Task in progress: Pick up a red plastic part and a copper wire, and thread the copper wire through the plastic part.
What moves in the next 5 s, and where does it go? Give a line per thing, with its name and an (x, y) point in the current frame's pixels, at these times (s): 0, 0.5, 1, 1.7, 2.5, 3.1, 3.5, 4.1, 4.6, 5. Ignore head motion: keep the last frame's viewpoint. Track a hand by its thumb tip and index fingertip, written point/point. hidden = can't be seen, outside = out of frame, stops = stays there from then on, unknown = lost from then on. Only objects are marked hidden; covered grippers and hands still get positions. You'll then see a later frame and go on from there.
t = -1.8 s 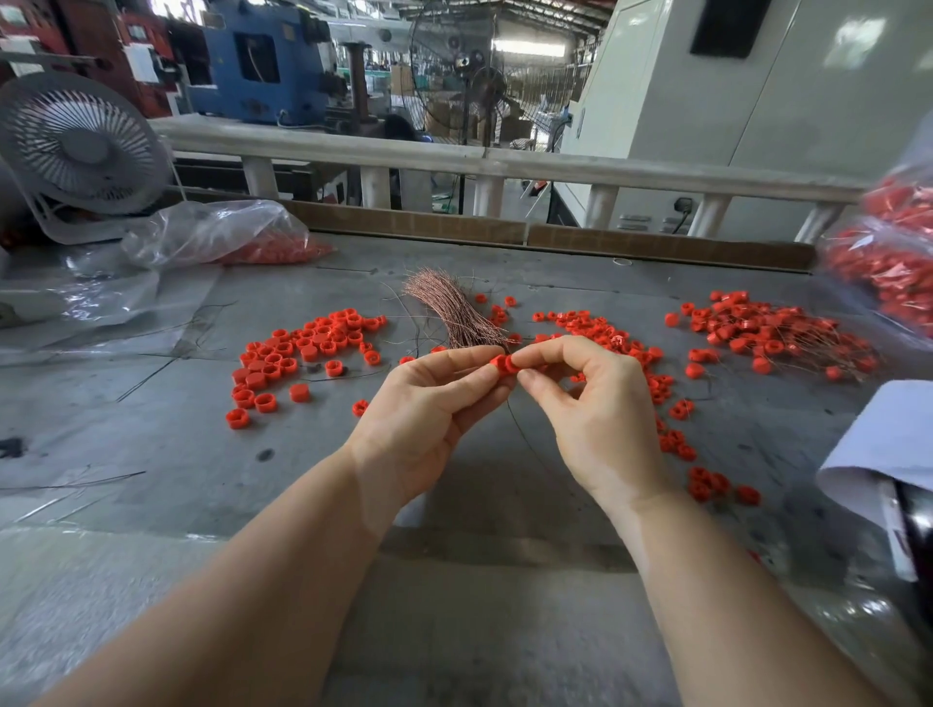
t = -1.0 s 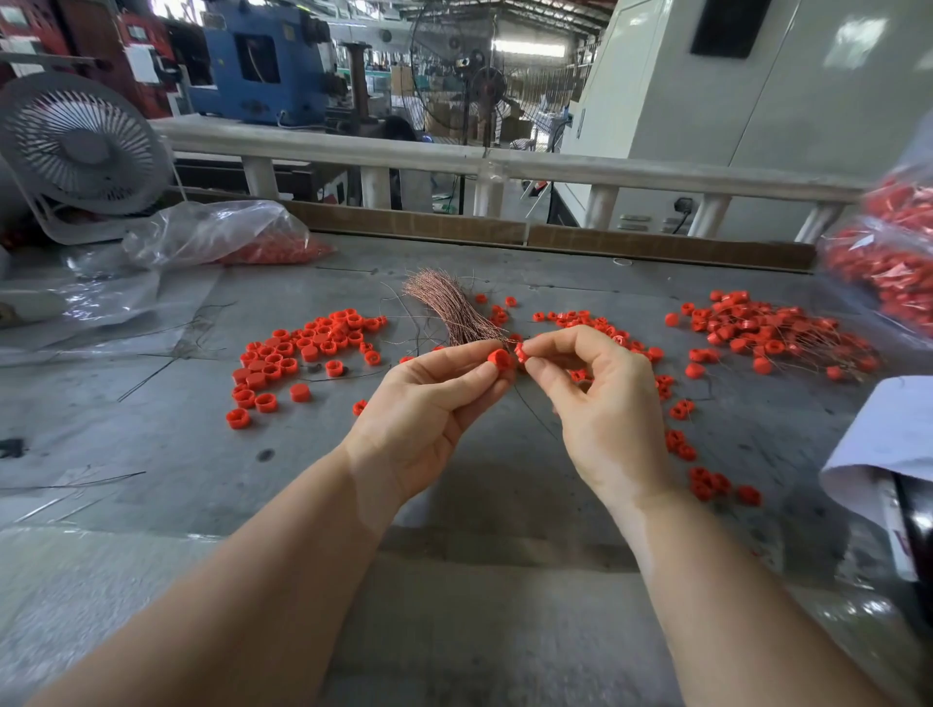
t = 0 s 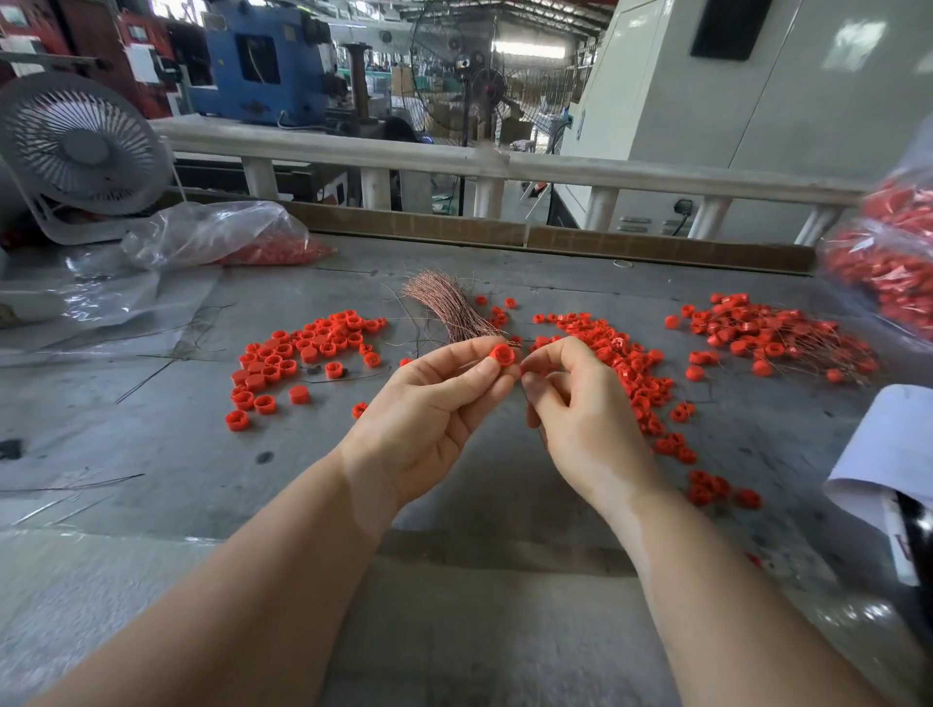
red plastic ring cap: (501, 354) (509, 356) (506, 356) (496, 362) (492, 367) (498, 387) (503, 391) (498, 388) (494, 386) (490, 385)
small red plastic insert: hidden hidden hidden (529, 368) (494, 426) stops
thin copper wire: (522, 382) (525, 382) (523, 382) (520, 378) (511, 379) (510, 381) (515, 383) (514, 384) (556, 385) (547, 391)
left hand: (495, 369)/(511, 347) (500, 370)/(519, 349) (498, 370)/(518, 349) (492, 373)/(506, 359) (491, 373)/(498, 357) (496, 385)/(507, 370) (501, 381)/(514, 376) (504, 382)/(511, 378) (497, 385)/(504, 374) (497, 388)/(502, 374)
right hand: (522, 367)/(519, 379) (513, 376)/(514, 378) (509, 378)/(510, 380) (531, 365)/(531, 373) (511, 381)/(506, 383) (520, 377)/(502, 375) (516, 378)/(503, 383) (520, 379)/(515, 392) (566, 382)/(562, 373) (556, 393)/(556, 389)

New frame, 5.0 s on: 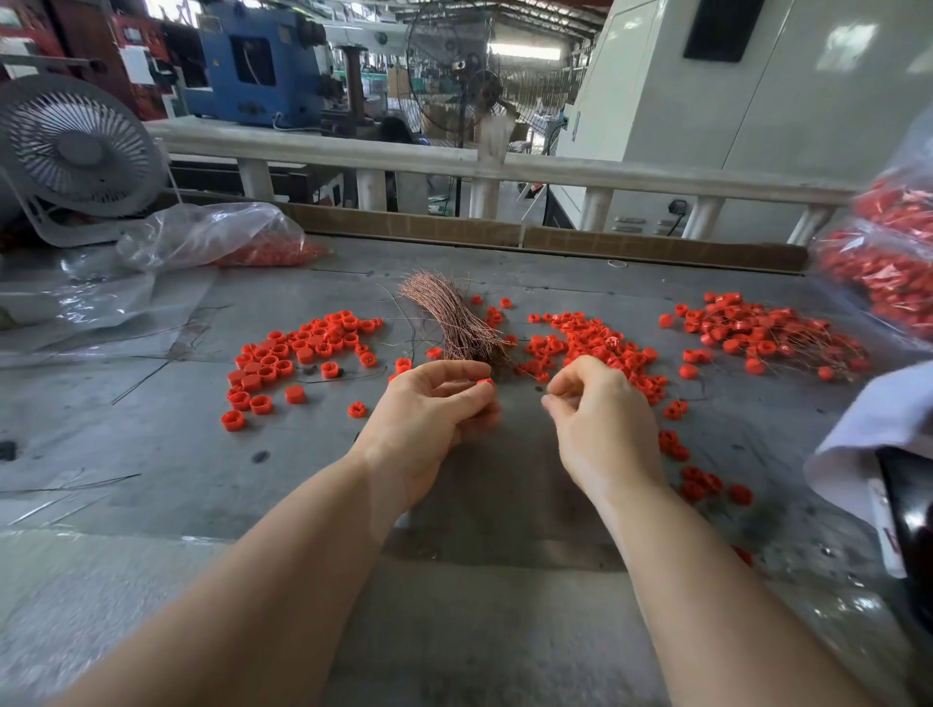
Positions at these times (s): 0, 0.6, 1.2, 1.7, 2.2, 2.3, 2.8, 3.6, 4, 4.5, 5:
red plastic ring cap: (484, 383) (503, 388) (513, 394) (514, 398) (521, 397) (523, 399) (522, 412) (497, 426) stops
thin copper wire: (541, 389) hidden hidden hidden hidden hidden hidden (526, 388) (517, 396) (523, 388) (516, 373)
red plastic ring cap: (394, 379) (394, 379) hidden hidden (411, 389) (411, 391) (411, 390) hidden hidden hidden hidden
left hand: (491, 387)/(495, 373) (496, 379)/(517, 377) (389, 354)/(375, 334) (389, 372)/(395, 370) (392, 374)/(397, 371) (393, 375)/(400, 370) (397, 364)/(399, 345) (399, 398)/(437, 372) (439, 375)/(476, 360) (480, 395)/(518, 396) (465, 380)/(497, 374)
right hand: (549, 391)/(549, 387) (499, 396)/(488, 383) (503, 394)/(499, 385) (504, 396)/(500, 387) (514, 396)/(506, 386) (514, 395)/(506, 387) (518, 411)/(510, 395) (533, 390)/(519, 384) (528, 394)/(513, 393) (528, 391)/(509, 377) (533, 370)/(525, 364)

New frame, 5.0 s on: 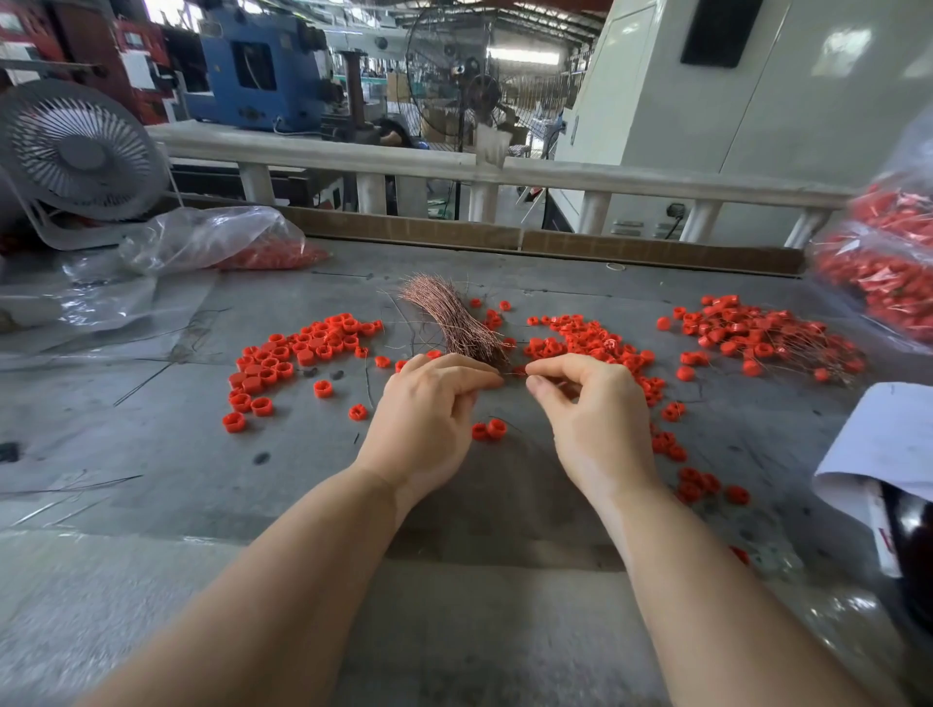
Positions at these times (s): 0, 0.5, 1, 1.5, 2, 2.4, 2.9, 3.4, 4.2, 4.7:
thin copper wire: (515, 375) (509, 369) (496, 378) (500, 377) (495, 383) (516, 369) (517, 364) stops
red plastic ring cap: hidden (437, 395) (449, 403) (462, 411) (475, 420) (487, 377) (491, 369) stops
left hand: (464, 381)/(497, 376) (467, 376)/(479, 359) (476, 375)/(481, 374) (471, 378)/(475, 379) (489, 387)/(495, 391) (494, 396)/(504, 362) (490, 383)/(495, 345) (488, 378)/(495, 344) (495, 382)/(493, 335) (501, 383)/(496, 334)
right hand: (532, 372)/(524, 366) (543, 361)/(532, 363) (517, 377)/(507, 379) (522, 366)/(517, 361) (510, 386)/(492, 381) (531, 366)/(518, 368) (530, 362)/(515, 361) stops

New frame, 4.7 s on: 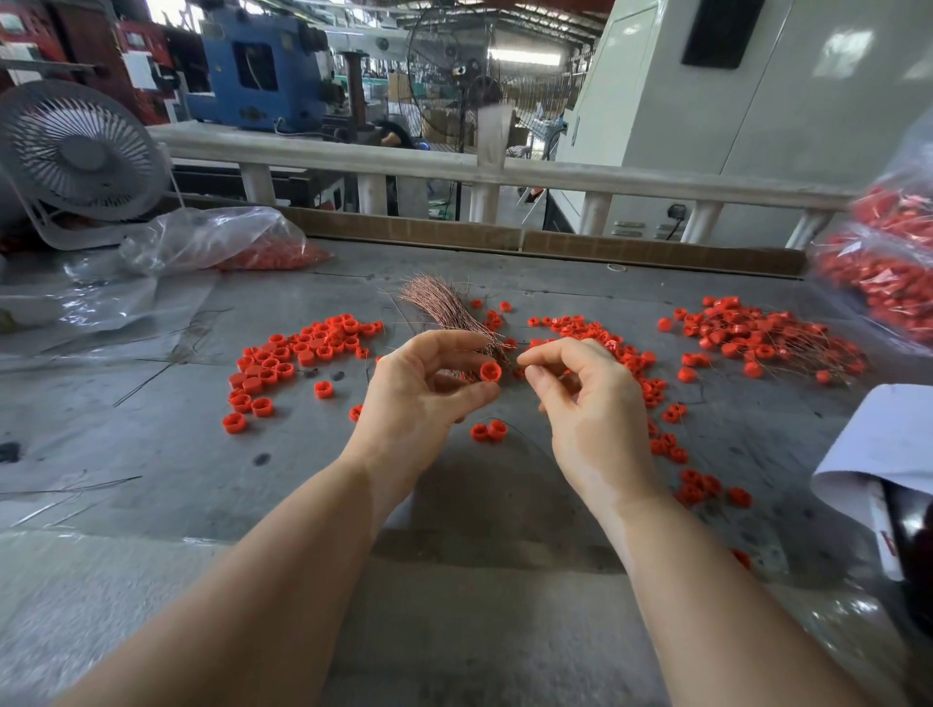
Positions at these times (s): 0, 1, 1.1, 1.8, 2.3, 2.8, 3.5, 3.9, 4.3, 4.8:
left hand: (500, 385)/(496, 337) (501, 389)/(497, 341) (500, 381)/(497, 339) (476, 370)/(491, 336) (491, 379)/(493, 348) (485, 373)/(488, 323) (494, 384)/(500, 336) (494, 382)/(498, 335) (493, 378)/(501, 337) (483, 365)/(498, 342)
right hand: (530, 362)/(515, 362) (527, 365)/(514, 365) (527, 365)/(514, 364) (529, 361)/(516, 361) (528, 364)/(516, 364) (521, 362)/(512, 356) (511, 372)/(504, 374) (514, 372)/(507, 371) stops

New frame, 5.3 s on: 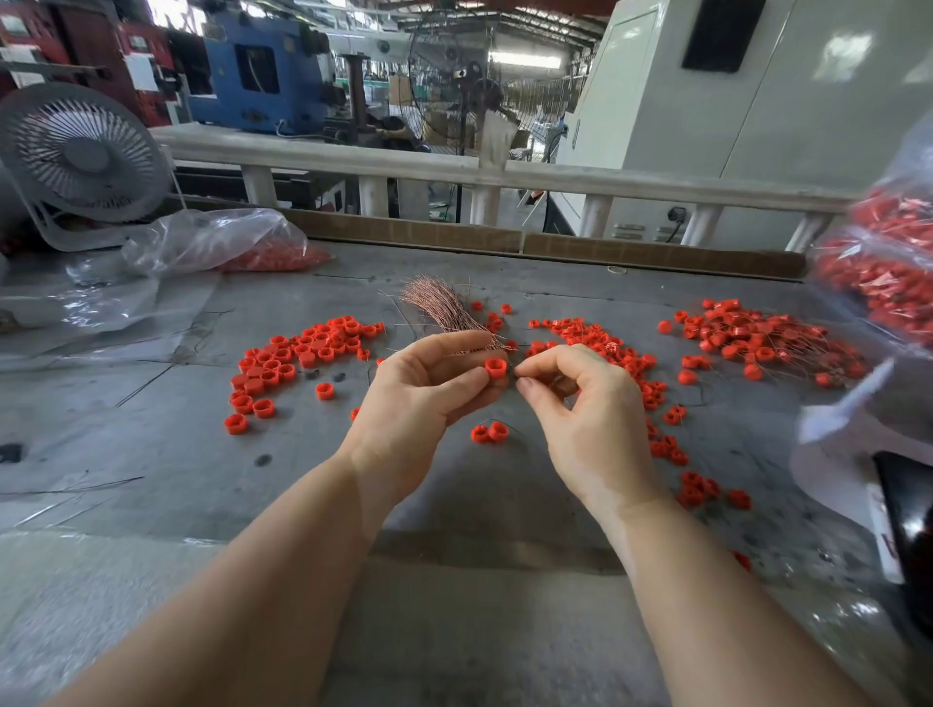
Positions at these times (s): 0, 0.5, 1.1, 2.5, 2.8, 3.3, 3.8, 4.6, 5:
thin copper wire: (515, 376) (513, 376) (514, 378) (514, 382) (517, 379) (556, 357) (586, 312) (604, 307) (610, 301)
left hand: (484, 373)/(497, 340) (487, 373)/(496, 345) (490, 374)/(504, 348) (484, 371)/(503, 361) (487, 374)/(507, 359) (488, 383)/(505, 359) (490, 385)/(509, 359) stops

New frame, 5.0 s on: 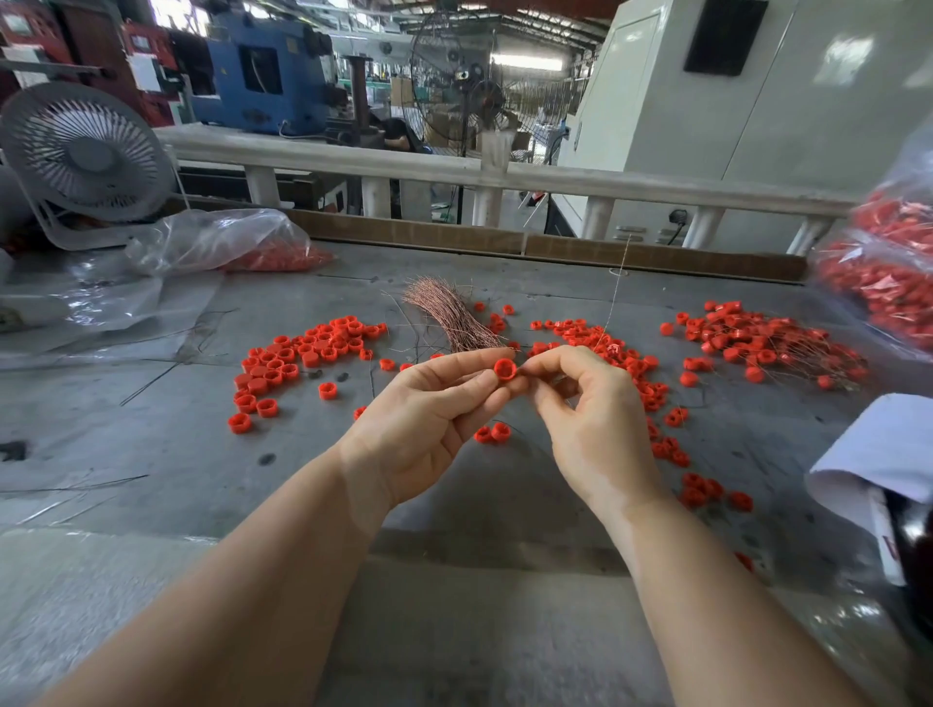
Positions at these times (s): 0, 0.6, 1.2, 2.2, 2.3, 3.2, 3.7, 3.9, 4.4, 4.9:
small red plastic insert: (483, 434) (483, 434) (483, 434) (483, 434) (483, 434) (497, 415) (519, 371) (513, 375) stops
thin copper wire: (612, 303) (522, 374) (520, 380) hidden hidden hidden (532, 426) (531, 430) stops
red plastic ring cap: (504, 369) (500, 363) (496, 361) (453, 344) (454, 344) (469, 356) (497, 377) stops
left hand: (494, 379)/(518, 360) (491, 381)/(513, 354) (488, 377)/(507, 355) (449, 349)/(456, 335) (450, 349)/(458, 334) (467, 357)/(476, 345) (493, 377)/(503, 369) (495, 380)/(508, 370) stops
right hand: (529, 379)/(515, 372) (523, 371)/(516, 373) (508, 380)/(501, 385) (510, 421)/(507, 419) (509, 419)/(505, 415) (495, 417)/(481, 404) (515, 374)/(515, 362) (510, 376)/(515, 364) (506, 382)/(504, 375) (508, 379)/(509, 372)

